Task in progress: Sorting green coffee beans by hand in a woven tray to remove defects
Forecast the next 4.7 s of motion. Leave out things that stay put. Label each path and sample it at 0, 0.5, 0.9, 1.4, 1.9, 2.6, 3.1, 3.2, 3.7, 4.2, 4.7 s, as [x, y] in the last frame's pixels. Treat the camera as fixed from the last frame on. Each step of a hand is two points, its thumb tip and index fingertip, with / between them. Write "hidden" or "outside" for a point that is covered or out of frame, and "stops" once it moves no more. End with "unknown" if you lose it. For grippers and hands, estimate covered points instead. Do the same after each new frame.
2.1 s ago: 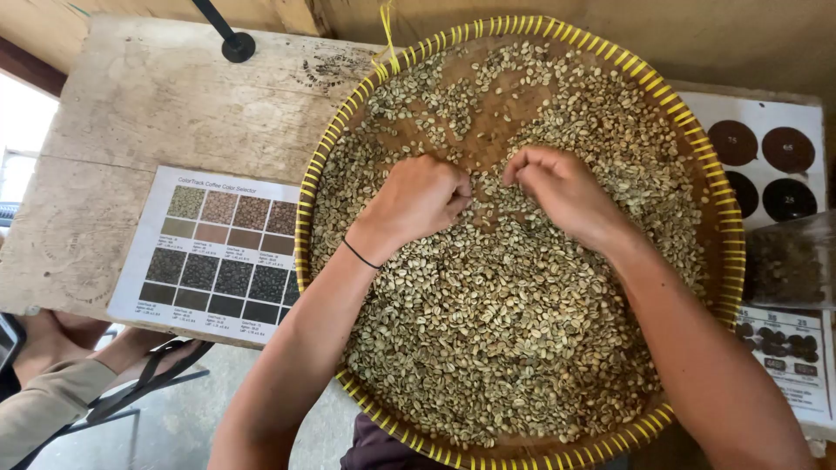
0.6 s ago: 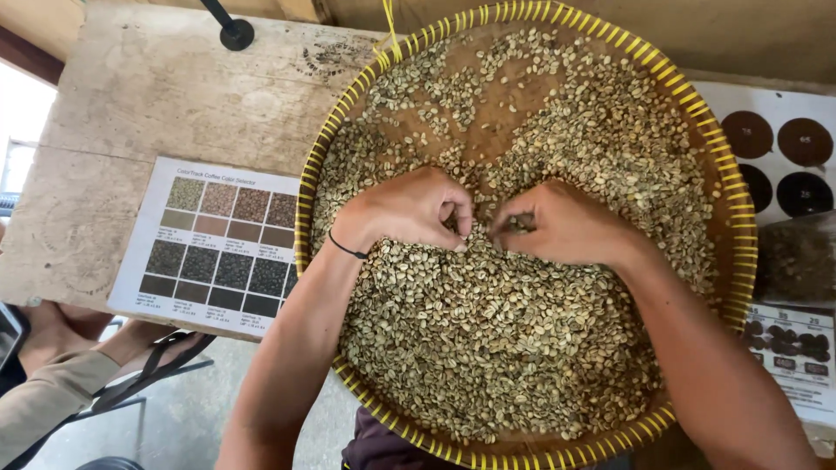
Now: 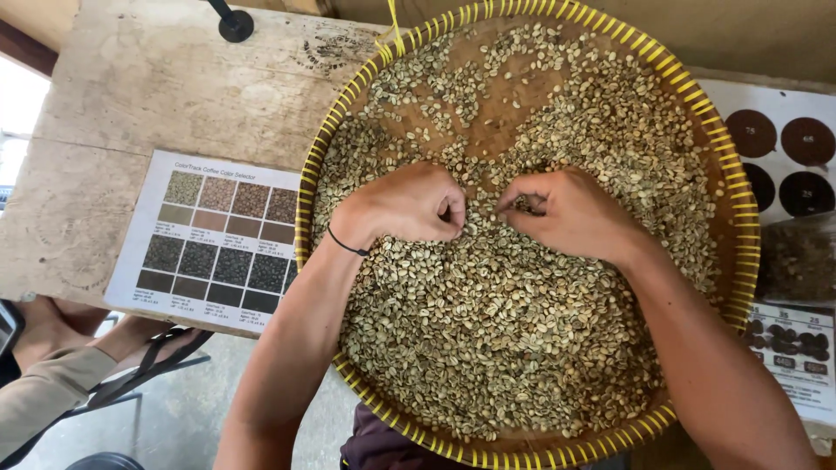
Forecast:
left hand: [454, 231]/[461, 230] [465, 177]/[467, 184] [467, 177]/[462, 179] [455, 173]/[469, 187] [474, 227]/[478, 227] [466, 137]/[478, 152] [462, 164]/[472, 158] [472, 168]/[485, 161] [572, 114]/[574, 135] [698, 134]/[623, 111] [611, 140]/[636, 100]
right hand: [508, 224]/[501, 211] [507, 223]/[496, 215] [476, 235]/[465, 225] [493, 223]/[479, 218] [547, 188]/[529, 182] [502, 225]/[493, 222] [554, 151]/[530, 158] [557, 142]/[539, 150] [584, 91]/[535, 140] [573, 123]/[551, 157] [591, 128]/[583, 188]

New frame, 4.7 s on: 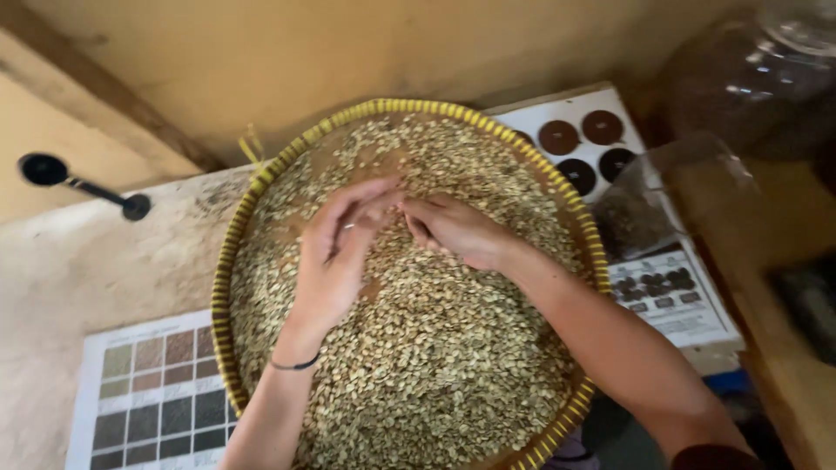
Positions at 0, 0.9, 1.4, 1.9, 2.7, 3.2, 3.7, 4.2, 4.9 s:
pile of green coffee beans: [408, 307] [415, 290] [416, 301] [415, 302] [411, 297] [410, 304] [408, 302] [410, 300] [399, 309]
left hand: [376, 213]/[389, 178] [487, 327]/[508, 313] [517, 389]/[541, 333] [435, 284]/[446, 239] [464, 292]/[482, 265] [407, 282]/[429, 263] [382, 273]/[405, 251] [421, 295]/[427, 254] [462, 366]/[481, 356]
right hand: [397, 196]/[413, 239] [694, 194]/[646, 188] [579, 224]/[547, 215] [639, 173]/[612, 166] [672, 173]/[658, 163] [537, 259]/[497, 237] [493, 292]/[491, 236] [460, 229]/[445, 221] [532, 303]/[522, 316]

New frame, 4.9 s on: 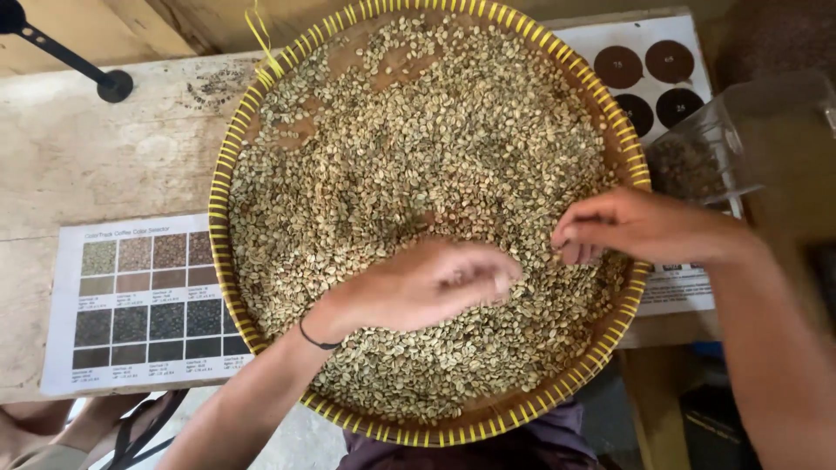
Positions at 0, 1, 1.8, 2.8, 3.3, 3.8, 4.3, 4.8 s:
left hand: [502, 294]/[517, 289] [464, 243]/[483, 239] [507, 276]/[511, 266] [442, 206]/[441, 213] [461, 226]/[462, 229] [455, 209]/[458, 210] [448, 204]/[465, 209] [480, 224]/[487, 219]
right hand: [573, 241]/[556, 255] [517, 216]/[493, 211] [531, 278]/[525, 261] [524, 136]/[505, 126] [531, 201]/[509, 194] [495, 238]/[497, 229] [489, 242]/[496, 230] [531, 197]/[512, 199]

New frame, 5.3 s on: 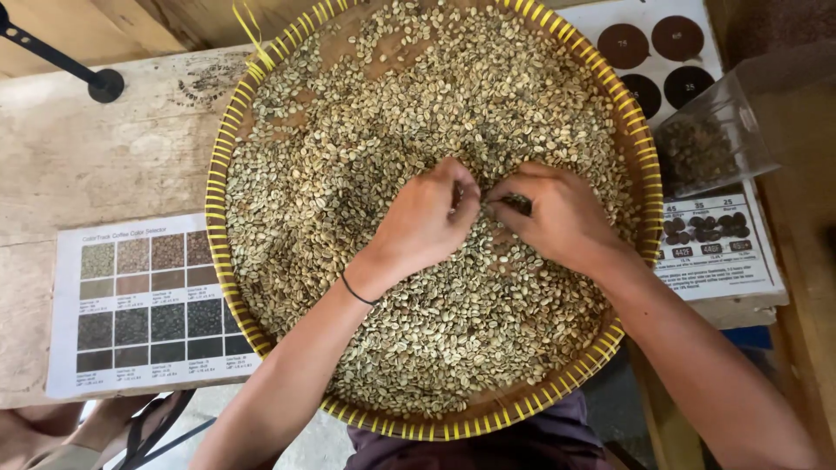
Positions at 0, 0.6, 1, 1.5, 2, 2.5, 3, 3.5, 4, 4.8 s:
left hand: [473, 199]/[473, 198] [465, 163]/[472, 175] [450, 180]/[470, 177] [467, 189]/[483, 180] [478, 180]/[477, 191] [458, 144]/[469, 156] [477, 190]/[484, 192] [470, 192]/[473, 200] [462, 167]/[473, 166] [467, 242]/[473, 239]
right hand: [499, 202]/[497, 198] [535, 167]/[533, 163] [503, 179]/[495, 179] [515, 157]/[520, 158] [513, 184]/[502, 173] [511, 172]/[505, 170] [532, 152]/[511, 160] [518, 182]/[513, 185] [501, 246]/[498, 243] [538, 232]/[512, 234]

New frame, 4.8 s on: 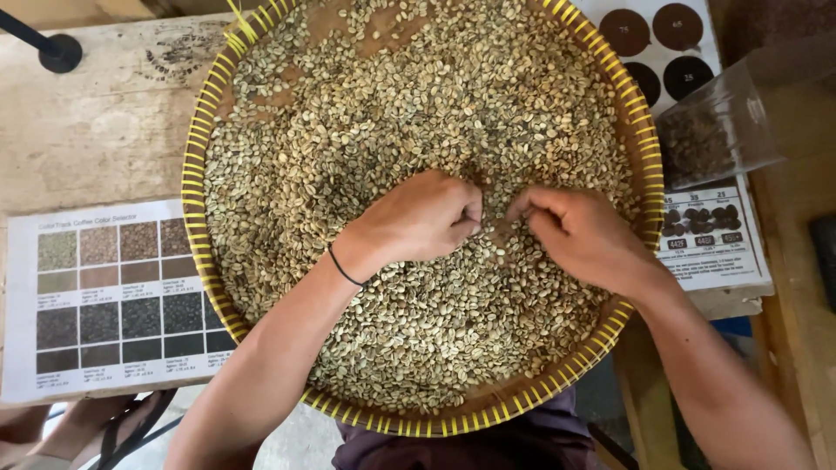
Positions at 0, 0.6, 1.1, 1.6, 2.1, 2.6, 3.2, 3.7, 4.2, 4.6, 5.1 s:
left hand: [467, 237]/[472, 234] [473, 217]/[473, 216] [478, 188]/[492, 205] [477, 237]/[486, 229] [475, 232]/[479, 227] [480, 180]/[485, 191] [501, 240]/[505, 232] [506, 253]/[512, 245] [522, 254]/[527, 253] [509, 195]/[508, 203] [470, 163]/[489, 176]
right hand: [539, 228]/[512, 229] [502, 248]/[505, 238] [522, 235]/[513, 232] [533, 230]/[525, 225] [538, 238]/[522, 234] [518, 240]/[511, 232] [562, 232]/[541, 236] [536, 237]/[528, 232] [581, 197]/[584, 196] [583, 208]/[568, 222] [536, 213]/[535, 204]

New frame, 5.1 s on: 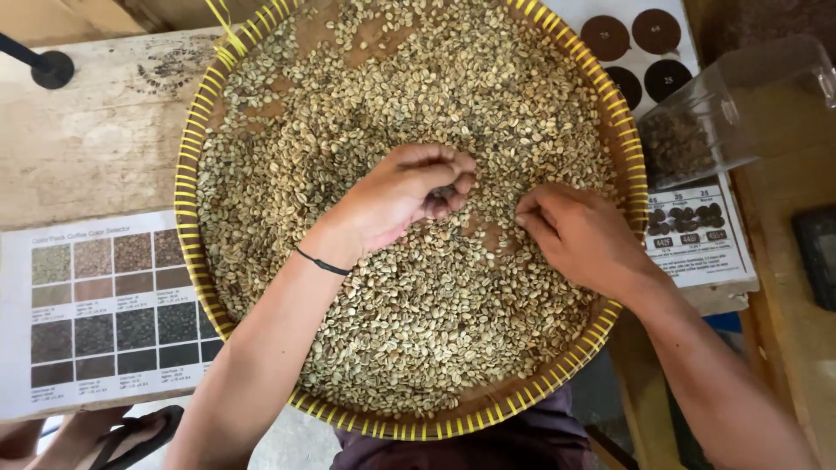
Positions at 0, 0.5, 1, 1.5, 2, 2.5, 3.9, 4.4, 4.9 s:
left hand: [454, 167]/[474, 179] [443, 177]/[452, 193] [403, 203]/[415, 197] [440, 219]/[450, 210] [430, 220]/[441, 206] [442, 190]/[444, 198] [463, 207]/[489, 217] [467, 198]/[487, 218] [461, 194]/[463, 226]
right hand: [522, 214]/[521, 205] [474, 230]/[463, 229] [466, 229]/[462, 227] [489, 222]/[482, 204] [461, 230]/[462, 223] [458, 239]/[458, 234] [505, 296]/[490, 282] [515, 269]/[502, 265] [512, 220]/[516, 211]

